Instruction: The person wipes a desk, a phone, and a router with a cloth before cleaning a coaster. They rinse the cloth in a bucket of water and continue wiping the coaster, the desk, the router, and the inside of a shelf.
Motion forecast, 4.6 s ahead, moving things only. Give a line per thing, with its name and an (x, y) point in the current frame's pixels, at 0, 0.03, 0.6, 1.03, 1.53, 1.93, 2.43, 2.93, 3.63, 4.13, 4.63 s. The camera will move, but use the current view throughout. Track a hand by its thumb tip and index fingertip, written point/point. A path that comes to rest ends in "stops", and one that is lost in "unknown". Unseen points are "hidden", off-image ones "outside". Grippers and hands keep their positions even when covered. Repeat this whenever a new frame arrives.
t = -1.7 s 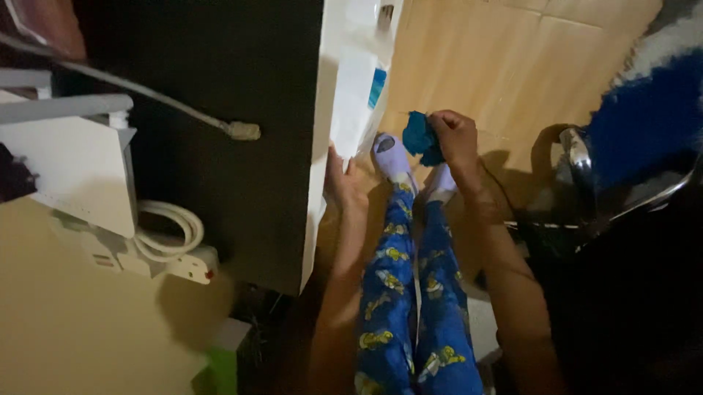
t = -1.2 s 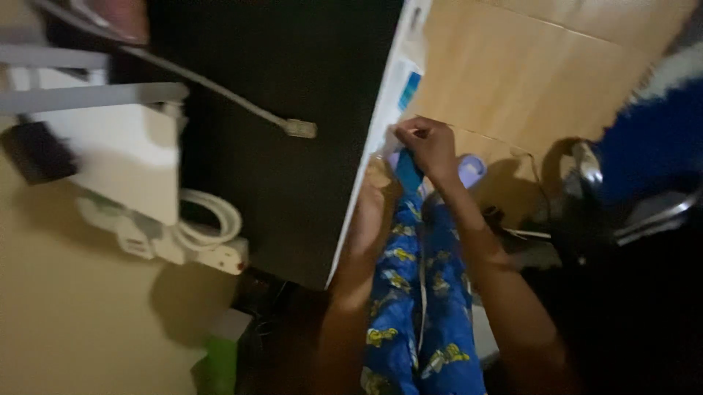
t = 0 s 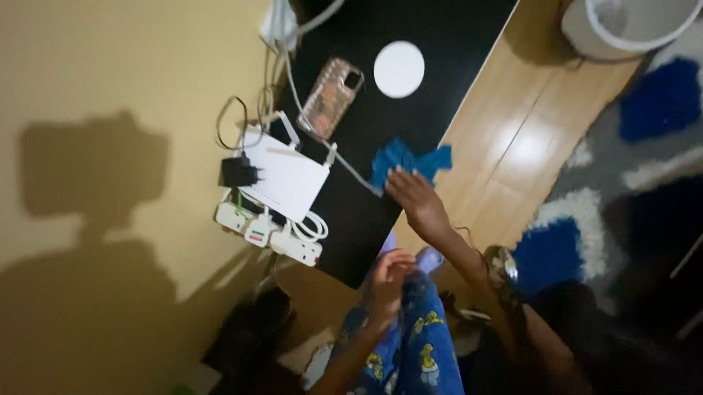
blue cloth: (409, 162) (406, 164) (413, 156) (457, 185) (418, 138) (410, 153) (467, 114) outside outside outside outside
left hand: (402, 263)/(404, 252) (395, 259)/(399, 249) (389, 188)/(393, 184) (452, 203)/(435, 175) (392, 206)/(376, 192) (386, 235)/(382, 219) (435, 163)/(426, 135) outside outside outside outside
right hand: (410, 189)/(392, 171) (412, 193)/(393, 177) (403, 202)/(392, 187) (461, 172)/(449, 156) (406, 171)/(410, 142) (388, 194)/(377, 181) (491, 99)/(487, 96) outside outside outside outside

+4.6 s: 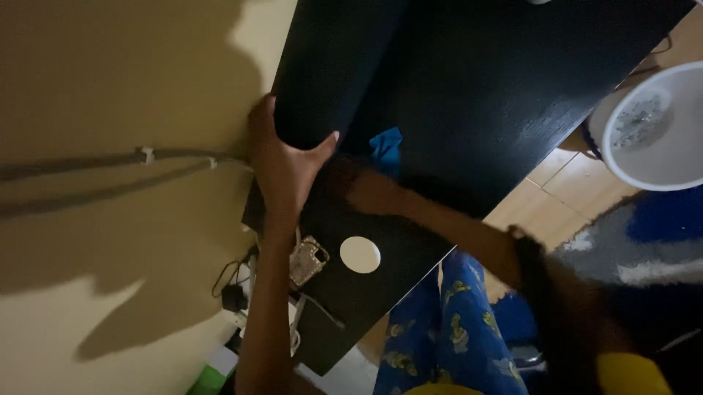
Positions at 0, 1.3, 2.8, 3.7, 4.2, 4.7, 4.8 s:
blue cloth: (386, 150) hidden (379, 152) (341, 205) (346, 242) outside outside
left hand: (335, 135)/(275, 97) (345, 142)/(289, 105) (344, 156)/(289, 120) (348, 134)/(291, 97) (354, 144)/(304, 107) (356, 153)/(299, 117) (359, 156)/(288, 117)
right hand: (372, 56)/(381, 44) (331, 230)/(317, 213) (402, 98)/(400, 93) (349, 177)/(341, 181) (366, 207)/(367, 203) (363, 23)/(381, 19) (348, 65)/(365, 60)

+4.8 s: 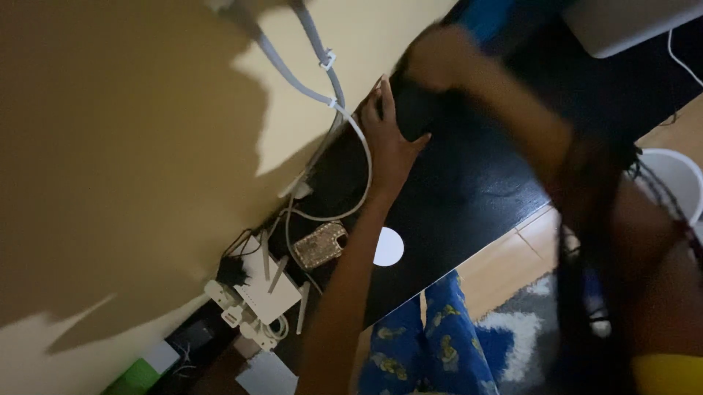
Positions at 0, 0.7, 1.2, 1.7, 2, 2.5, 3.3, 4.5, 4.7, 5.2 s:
blue cloth: (487, 18) (470, 15) (520, 18) (413, 99) (432, 111) (416, 143) (362, 155) outside (433, 84) (576, 2)
left hand: (432, 136)/(388, 80) (438, 132)/(386, 77) (437, 128)/(383, 79) (387, 223)/(381, 212) (348, 198)/(326, 189) (353, 200)/(333, 187) (350, 203)/(329, 185) (340, 200)/(323, 184) (338, 200)/(321, 184) (358, 190)/(345, 181)
right hand: (424, 61)/(439, 62) (420, 73)/(438, 72) (465, 94)/(477, 49) (425, 79)/(434, 78) (384, 94)/(394, 94) (371, 124)/(383, 116) (406, 163)/(378, 150) (488, 51)/(510, 9) (405, 155)/(413, 120) (580, 46)/(574, 35)

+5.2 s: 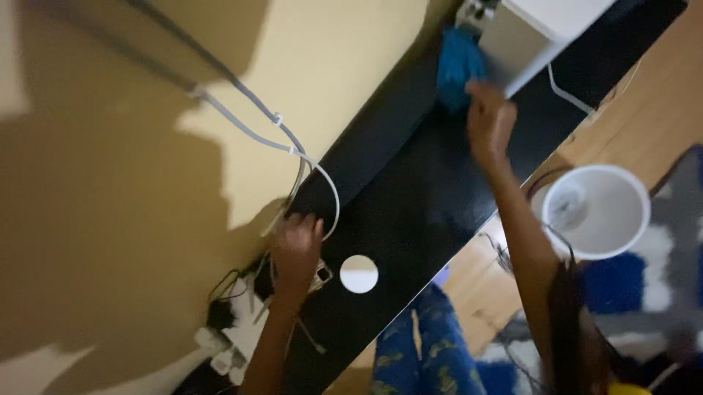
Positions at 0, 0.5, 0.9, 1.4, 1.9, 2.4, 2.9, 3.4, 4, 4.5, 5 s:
blue cloth: (459, 68) (401, 165) (391, 179) (440, 113) (482, 132) (437, 161) (388, 199) (495, 169) (462, 202) (416, 331) (410, 341)
left hand: (323, 224)/(311, 219) (377, 162)/(357, 131) (375, 159)/(355, 129) (361, 162)/(347, 137) (391, 169)/(374, 146) (409, 299)/(403, 276) (402, 281)/(393, 263) (420, 285)/(415, 265) (423, 272)/(423, 251) (414, 315)/(426, 305) (401, 323)/(400, 326)
right hand: (471, 97)/(464, 90) (418, 142)/(418, 133) (404, 151)/(400, 146) (433, 129)/(429, 126) (436, 200)/(437, 186) (423, 203)/(430, 174) (391, 240)/(389, 220) (467, 221)/(468, 219) (430, 236)/(439, 218) (429, 366)/(422, 345) (420, 352)/(426, 344)

